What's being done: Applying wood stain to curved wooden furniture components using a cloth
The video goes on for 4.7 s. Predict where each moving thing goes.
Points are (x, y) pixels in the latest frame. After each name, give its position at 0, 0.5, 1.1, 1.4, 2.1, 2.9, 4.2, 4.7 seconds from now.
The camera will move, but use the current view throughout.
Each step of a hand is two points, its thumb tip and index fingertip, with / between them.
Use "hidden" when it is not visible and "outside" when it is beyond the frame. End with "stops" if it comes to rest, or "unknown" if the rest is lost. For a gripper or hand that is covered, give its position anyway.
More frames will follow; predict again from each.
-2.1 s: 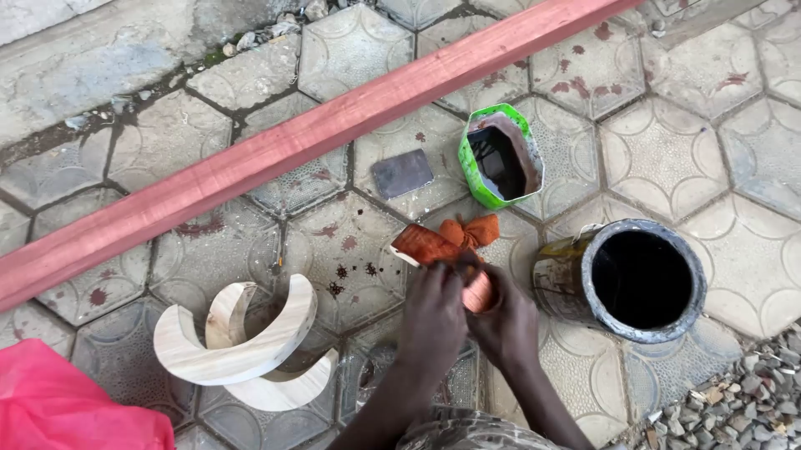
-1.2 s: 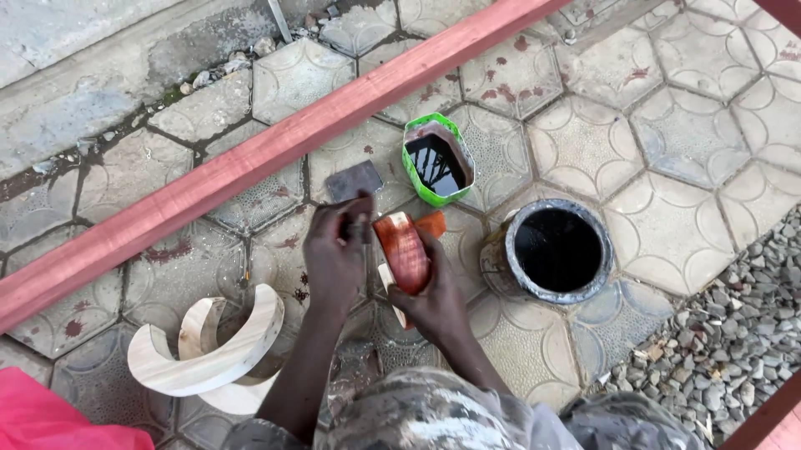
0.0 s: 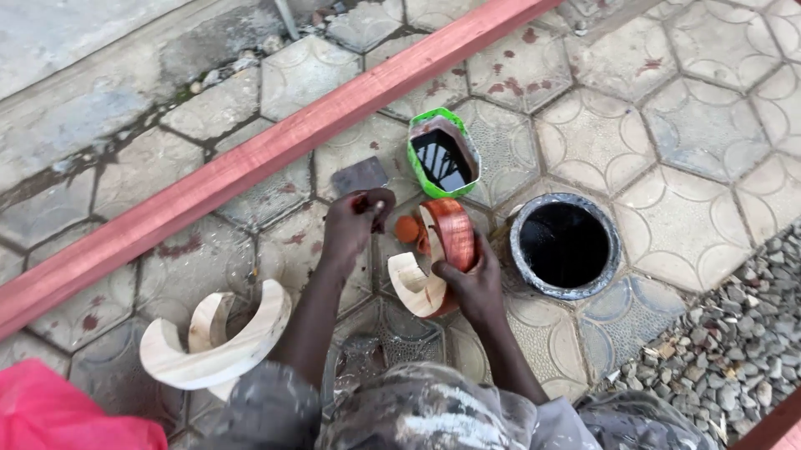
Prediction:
curved wooden piece, stained red-orange: (444, 244) (462, 247) (454, 255) (460, 257) (459, 253) (446, 238) (437, 253) (448, 252)
dark stain-soaked cloth: (378, 204) (454, 263) (453, 201) (400, 296) (390, 274) (422, 257) (405, 195) (415, 302)
left hand: (384, 207)/(382, 199) (451, 266)/(463, 263) (441, 211)/(453, 198) (402, 299)/(409, 292) (392, 271)/(396, 277) (428, 268)/(427, 254) (414, 197)/(406, 188) (414, 312)/(425, 304)
right hand: (431, 271)/(450, 234) (482, 224)/(485, 217) (465, 213)/(473, 206) (486, 215)/(489, 211) (482, 205)/(486, 204) (443, 208)/(456, 204) (459, 215)/(455, 217) (476, 220)/(471, 222)

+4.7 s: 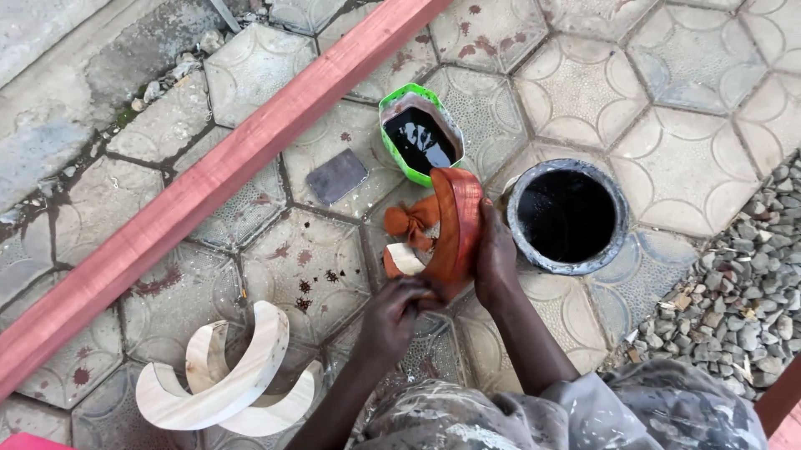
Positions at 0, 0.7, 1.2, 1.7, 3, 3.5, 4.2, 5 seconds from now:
curved wooden piece, stained red-orange: (453, 238) (389, 290) (386, 281) (384, 271) (398, 263) (383, 272) (406, 281) (396, 281)
dark stain-soaked cloth: (425, 295) (322, 287) (313, 248) (433, 295) (354, 278) (369, 274) (355, 267) (352, 313)
left hand: (426, 305)/(437, 295) (315, 289)/(309, 283) (322, 250)/(312, 246) (445, 318)/(448, 304) (356, 274)/(349, 268) (381, 278)/(376, 266) (353, 286)/(354, 282) (348, 312)/(349, 296)
right hand: (479, 200)/(473, 199) (357, 245)/(381, 227) (418, 335)/(414, 262) (428, 313)/(429, 292) (431, 249)/(414, 280) (432, 250)/(408, 287) (465, 274)/(443, 288) (429, 301)/(432, 309)

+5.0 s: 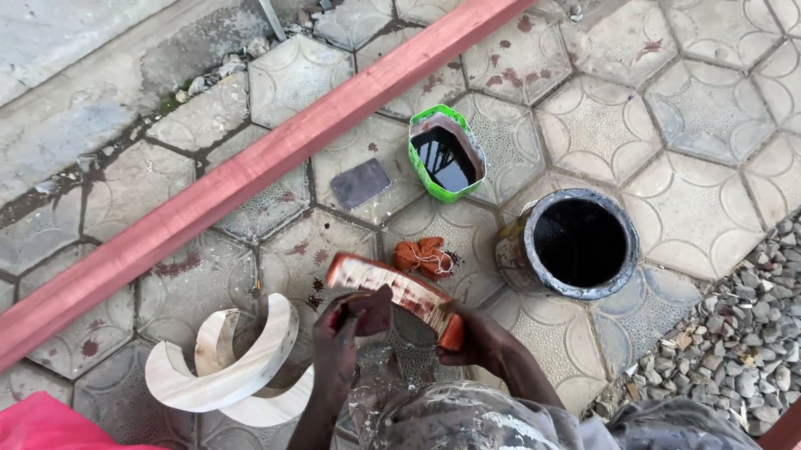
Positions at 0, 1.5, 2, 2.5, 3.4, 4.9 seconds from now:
curved wooden piece, stained red-orange: (400, 290) (321, 251) (321, 246) (323, 235) stops
crescent-shaped wooden piece: (230, 379) (230, 379) (230, 379) (222, 370) (460, 296) (512, 254)
dark stain-soaked cloth: (368, 311) (342, 238) (201, 283) (208, 333) (442, 199) (437, 135)
left hand: (363, 310)/(366, 295) (363, 256)/(369, 242) (214, 279)/(204, 277) (208, 348)/(196, 348) (434, 210)/(433, 203) (438, 128)/(434, 134)
right hand: (443, 307)/(442, 318) (353, 256)/(345, 222) (341, 258)/(354, 200) (317, 353)/(316, 324) (440, 301)/(460, 295) (501, 274)/(529, 243)

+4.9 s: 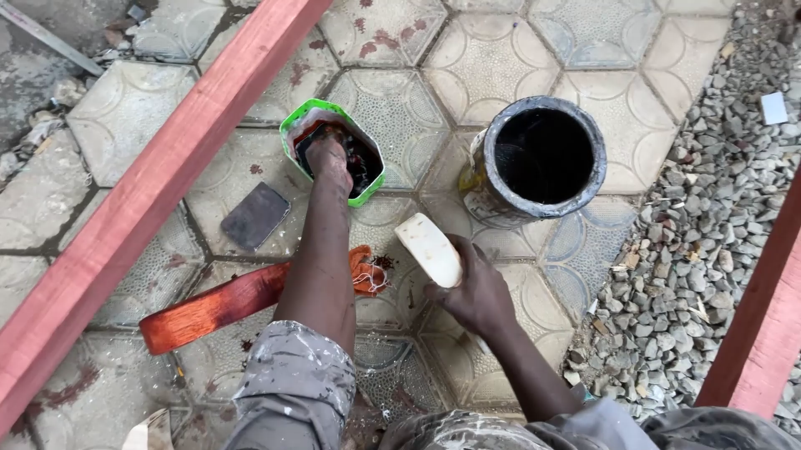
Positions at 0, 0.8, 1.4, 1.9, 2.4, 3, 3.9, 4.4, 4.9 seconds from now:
crescent-shaped wooden piece: (436, 256) (439, 252) (458, 281) (463, 269) (456, 260) (469, 274) (455, 271) (472, 275) (503, 300)
dark stain-soaked cloth: (325, 140) (336, 145) (341, 192) (442, 245) (449, 250) (438, 221) (451, 257) (437, 212) (504, 238)
left hand: (321, 134)/(323, 139) (348, 142)/(352, 149) (364, 195)/(350, 187) (446, 251)/(442, 247) (462, 256)/(458, 253) (446, 227)/(445, 225) (445, 276)/(444, 267) (454, 211)/(461, 193) (522, 258)/(511, 249)
right hand: (426, 292)/(447, 242) (435, 281)/(451, 245) (504, 249)/(474, 257) (496, 252)/(467, 267) (497, 254)/(467, 271) (507, 246)/(474, 269) (492, 245)/(474, 276) (506, 235)/(464, 234) (521, 234)/(481, 230)

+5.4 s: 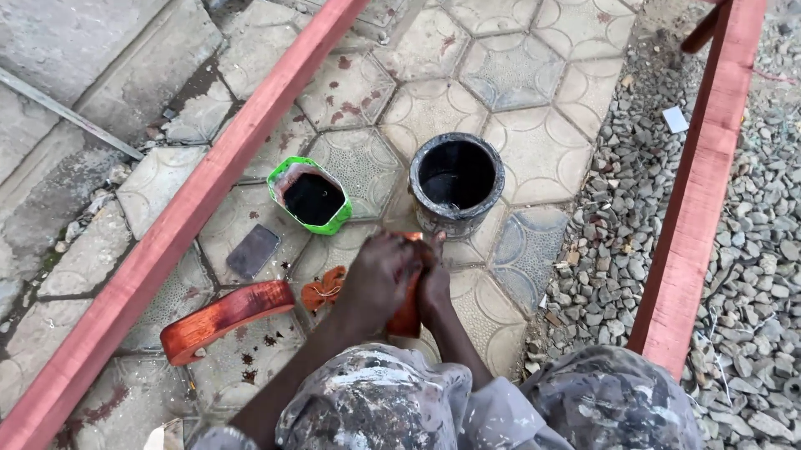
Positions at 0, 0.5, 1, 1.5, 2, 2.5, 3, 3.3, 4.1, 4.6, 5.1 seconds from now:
crescent-shaped wooden piece: (407, 290) (402, 277) (407, 277) (422, 277) (460, 275) (450, 278) (455, 279) (461, 276) (459, 274) (477, 285) (484, 295)
dark stain-soaked cloth: (411, 252) (397, 213) (382, 213) (392, 232) (418, 295) (427, 223) (386, 302) (409, 303) (399, 298) (402, 264) (404, 260)
left hand: (413, 257)/(414, 251) (409, 225)/(407, 223) (393, 217)/(394, 215) (395, 239)/(387, 222) (426, 298)/(432, 294) (435, 228)/(436, 217) (388, 303)/(389, 290) (419, 306)/(424, 295) (412, 302)/(414, 296) (409, 272)/(411, 271) (412, 266)/(408, 267)
right hand: (432, 221)/(407, 239) (437, 226)/(394, 250) (437, 215)/(395, 244) (432, 222)/(432, 242) (479, 211)/(478, 233) (465, 212)/(462, 238) (490, 215)/(489, 214) (491, 214)/(493, 218) (484, 204)/(491, 230) (524, 227)/(521, 237) (539, 239)/(536, 251)

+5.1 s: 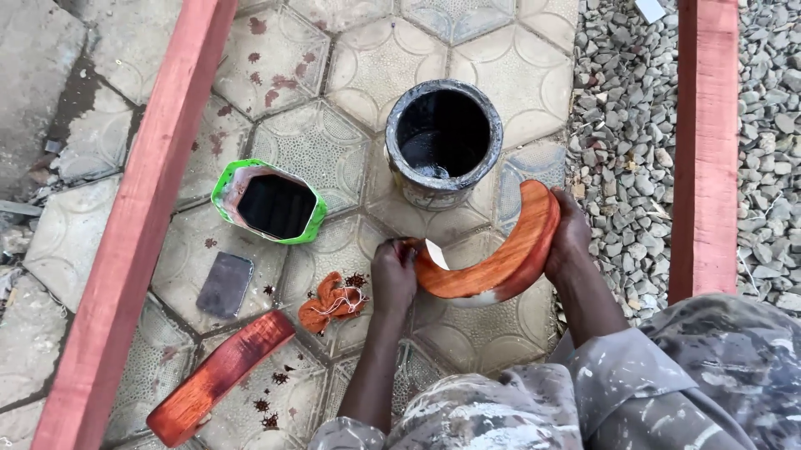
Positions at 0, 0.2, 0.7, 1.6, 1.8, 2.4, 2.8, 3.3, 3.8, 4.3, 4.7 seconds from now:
crescent-shaped wooden piece: (503, 262) (488, 264) (437, 259) (426, 259) (413, 255) (420, 263) (418, 261) (411, 263) (397, 270) (401, 241) (407, 259)
dark stain-soaked cloth: (407, 249) (404, 282) (381, 253) (371, 238) (456, 255) (409, 267) (421, 270) (344, 259) (338, 271) (403, 259) (397, 231)
left hand: (417, 253)/(413, 255) (415, 283)/(418, 277) (391, 265)/(379, 252) (388, 238)/(385, 240) (441, 269)/(444, 262) (410, 281)/(406, 267) (423, 277)/(417, 272) (350, 257)/(352, 270) (348, 262)/(342, 267) (419, 287)/(416, 259) (407, 252)/(403, 241)
right hand: (552, 188)/(548, 200) (547, 219)/(528, 216) (501, 275)/(482, 276) (500, 234)/(466, 240) (499, 232)/(464, 239) (501, 233)/(464, 240) (499, 232)/(462, 238) (486, 239)/(458, 246) (366, 235)/(408, 256) (442, 217)/(433, 214) (435, 225)/(390, 252)

